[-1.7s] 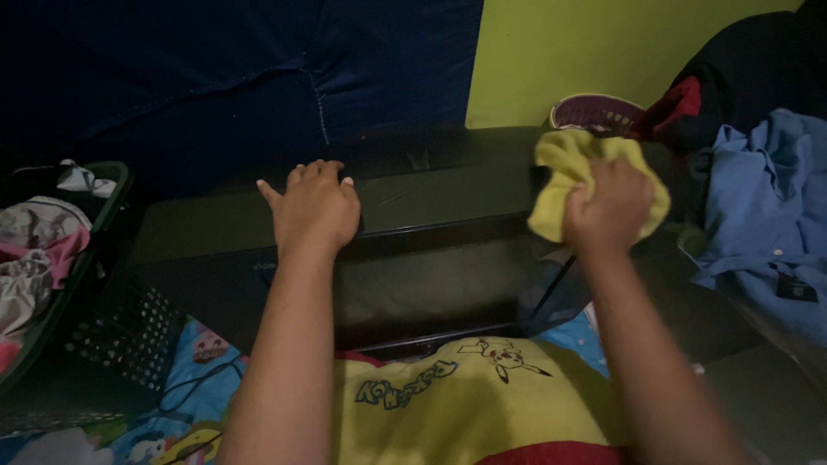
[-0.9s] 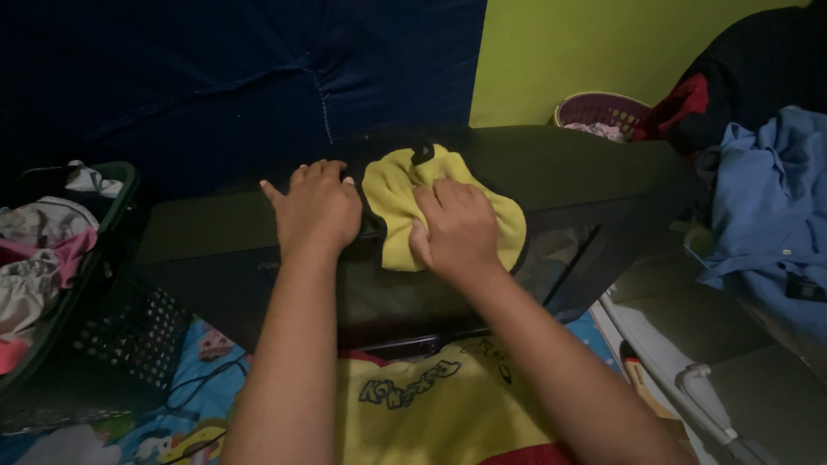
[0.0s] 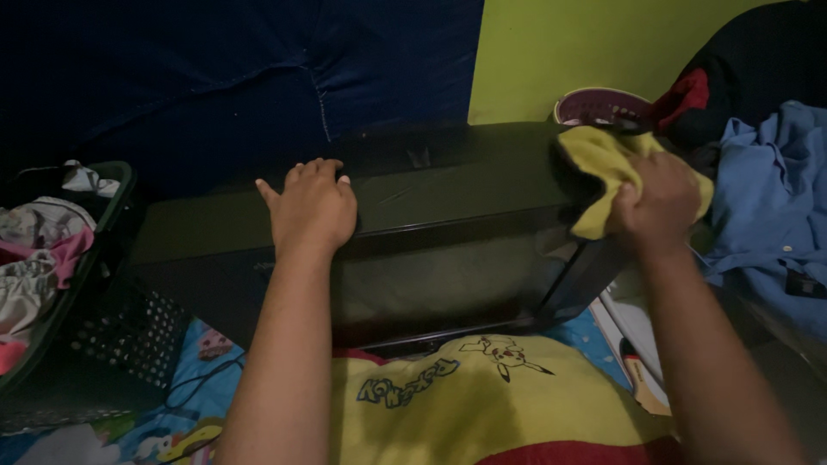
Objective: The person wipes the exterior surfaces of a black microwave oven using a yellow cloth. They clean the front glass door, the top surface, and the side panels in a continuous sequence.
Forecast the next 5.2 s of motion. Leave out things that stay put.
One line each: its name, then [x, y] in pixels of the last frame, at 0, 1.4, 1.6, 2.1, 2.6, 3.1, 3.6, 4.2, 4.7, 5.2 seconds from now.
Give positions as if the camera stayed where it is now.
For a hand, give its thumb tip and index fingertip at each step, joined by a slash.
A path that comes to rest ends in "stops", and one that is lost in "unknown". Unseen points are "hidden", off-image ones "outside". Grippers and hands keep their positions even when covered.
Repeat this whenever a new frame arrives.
yellow cleaning cloth with grey back: [627, 178] [424, 214] [413, 214] [280, 226] [193, 243] [323, 216] [420, 203] [304, 219] [159, 240] [221, 225]
left hand: [340, 179]/[332, 165] [487, 216]/[468, 158] [466, 235]/[444, 175] [315, 217]/[302, 192] [194, 214]/[171, 200] [338, 190]/[333, 175] [456, 188]/[469, 165] [363, 227]/[339, 186] [182, 219]/[184, 199] [275, 200]/[263, 173]
right hand: [624, 184]/[633, 168] [499, 182]/[494, 166] [526, 179]/[515, 172] [521, 183]/[523, 181] [524, 187]/[527, 179] [525, 191]/[526, 180] [527, 189]/[524, 185] stops

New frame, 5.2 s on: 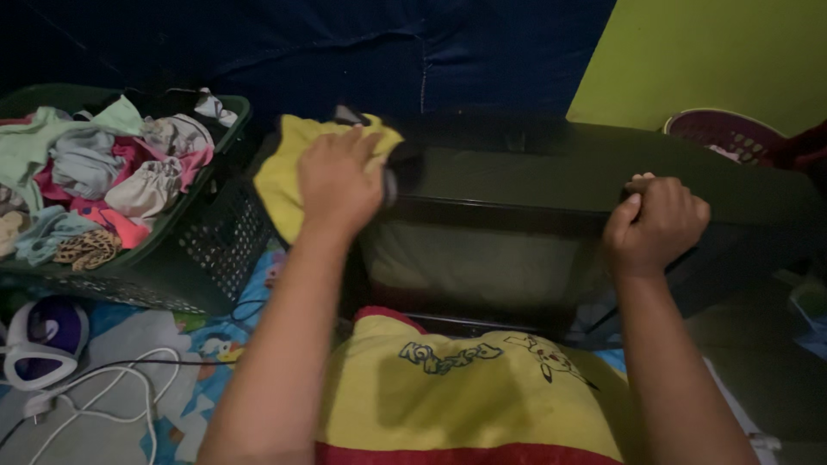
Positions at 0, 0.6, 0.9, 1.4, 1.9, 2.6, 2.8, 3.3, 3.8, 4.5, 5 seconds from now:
yellow cleaning cloth with grey back: [329, 172] [510, 182] [526, 192] [389, 177] [296, 165] [436, 180] [504, 183] [469, 161] [327, 153] [289, 162] [260, 167]
left hand: [381, 159]/[375, 133] [562, 189]/[561, 147] [578, 201]/[577, 176] [433, 176]/[427, 145] [290, 159]/[291, 133] [474, 176]/[476, 148] [545, 186]/[550, 153] [502, 150]/[505, 131] [350, 129]/[355, 121] [265, 127]/[267, 124] [222, 158]/[239, 156]

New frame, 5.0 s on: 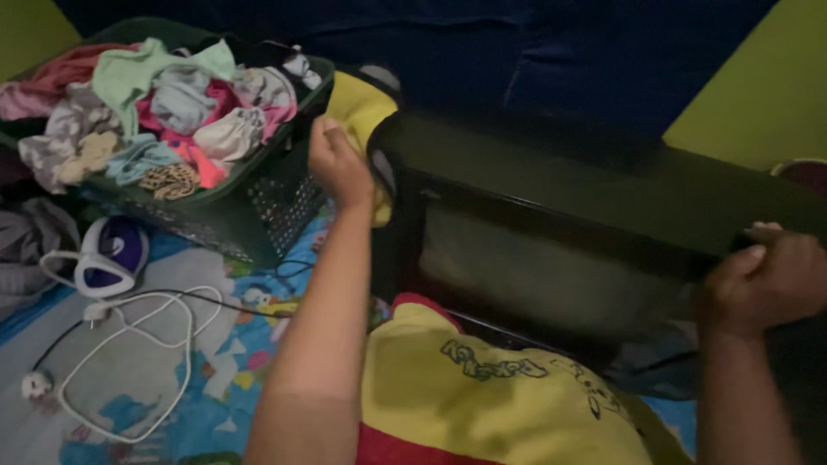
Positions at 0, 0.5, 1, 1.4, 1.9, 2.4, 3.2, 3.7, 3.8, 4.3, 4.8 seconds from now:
yellow cleaning cloth with grey back: [360, 136] [358, 198] [356, 252] [360, 277] [357, 258] [353, 247] [331, 150] [336, 221] [334, 219] [336, 200] [342, 251]
left hand: [330, 121]/[343, 122] [334, 186]/[336, 174] [339, 231]/[349, 232] [351, 246]/[363, 247] [347, 233]/[358, 229] [348, 213]/[350, 205] [345, 128]/[359, 109] [338, 201]/[355, 187] [337, 193]/[355, 180] [338, 149]/[362, 135] [331, 210]/[356, 200]

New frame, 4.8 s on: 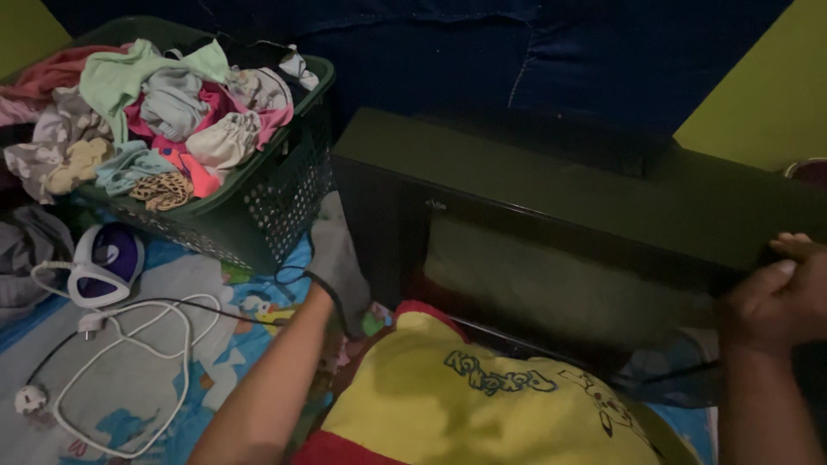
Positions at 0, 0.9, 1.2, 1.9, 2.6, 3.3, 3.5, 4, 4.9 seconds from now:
yellow cleaning cloth with grey back: [339, 262] [342, 259] [334, 271] [335, 222] [325, 242] [420, 167] [470, 179] [600, 217] [652, 233]
left hand: [327, 221]/[353, 210] [353, 259]/[349, 231] [357, 281]/[344, 246] [366, 245]/[346, 204] [360, 219]/[340, 198] [468, 164]/[463, 136] [528, 181]/[529, 158] [661, 229]/[678, 176] [611, 168]/[599, 153]
right hand: [785, 278]/[775, 255] [788, 277]/[776, 257] [787, 276]/[778, 258] [787, 280]/[776, 264] [779, 277]/[767, 268] [780, 274]/[771, 264] [776, 275]/[774, 259] [688, 286]/[770, 230] [645, 242]/[658, 216]

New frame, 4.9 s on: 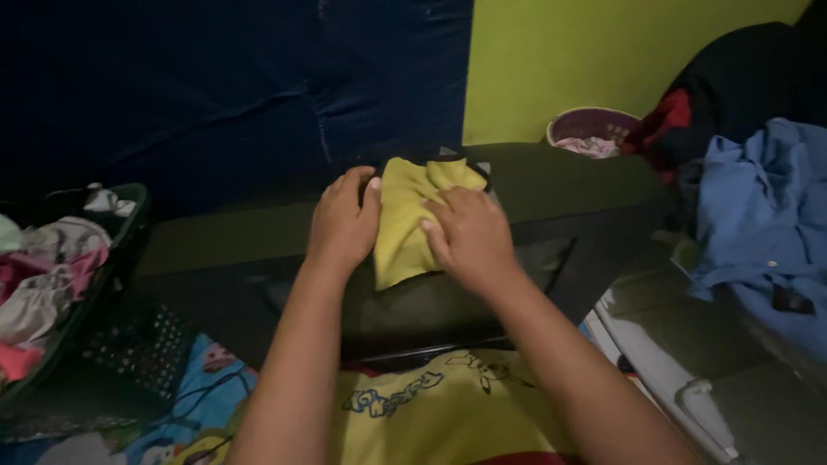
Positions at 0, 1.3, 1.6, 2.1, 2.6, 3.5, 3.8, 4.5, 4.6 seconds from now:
yellow cleaning cloth with grey back: [426, 216] [651, 260] [673, 229] [647, 262] [674, 243] [622, 291] [647, 265] [617, 307] [621, 304]
left hand: [375, 179]/[368, 170] [396, 208]/[367, 184] [398, 208]/[370, 181] [397, 206]/[371, 182] stops
right hand: [425, 225]/[426, 201] [638, 249]/[632, 243] [677, 214]/[665, 208] [655, 223]/[636, 216] [691, 209]/[675, 198] [625, 261]/[608, 257] [652, 233]/[627, 227] [604, 269]/[596, 254] [608, 273]/[607, 257]

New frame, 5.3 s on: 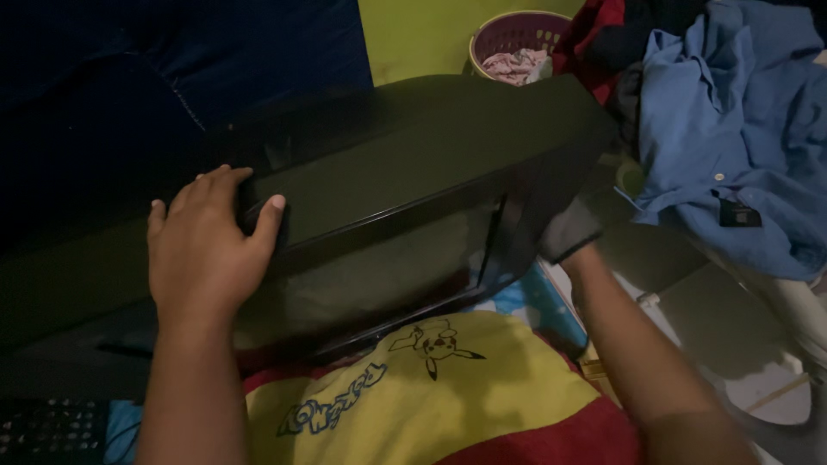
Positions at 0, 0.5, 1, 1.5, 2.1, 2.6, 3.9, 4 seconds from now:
yellow cleaning cloth with grey back: [569, 230] [559, 249] [619, 137] [561, 115] [369, 160] [334, 206] [294, 216] [290, 211]
left hand: [275, 203]/[236, 175] [276, 204]/[236, 174] [271, 206]/[230, 176] [269, 204]/[233, 174] [240, 188]/[211, 159] [246, 188]/[205, 159] [255, 206]/[216, 144] [249, 208]/[227, 147]
right hand: [522, 208]/[519, 187] [563, 209]/[531, 201] [578, 126]/[581, 106] [543, 128]/[543, 119] [314, 188]/[322, 156] [315, 249]/[290, 199] [293, 180]/[266, 141] [331, 154]/[314, 128]

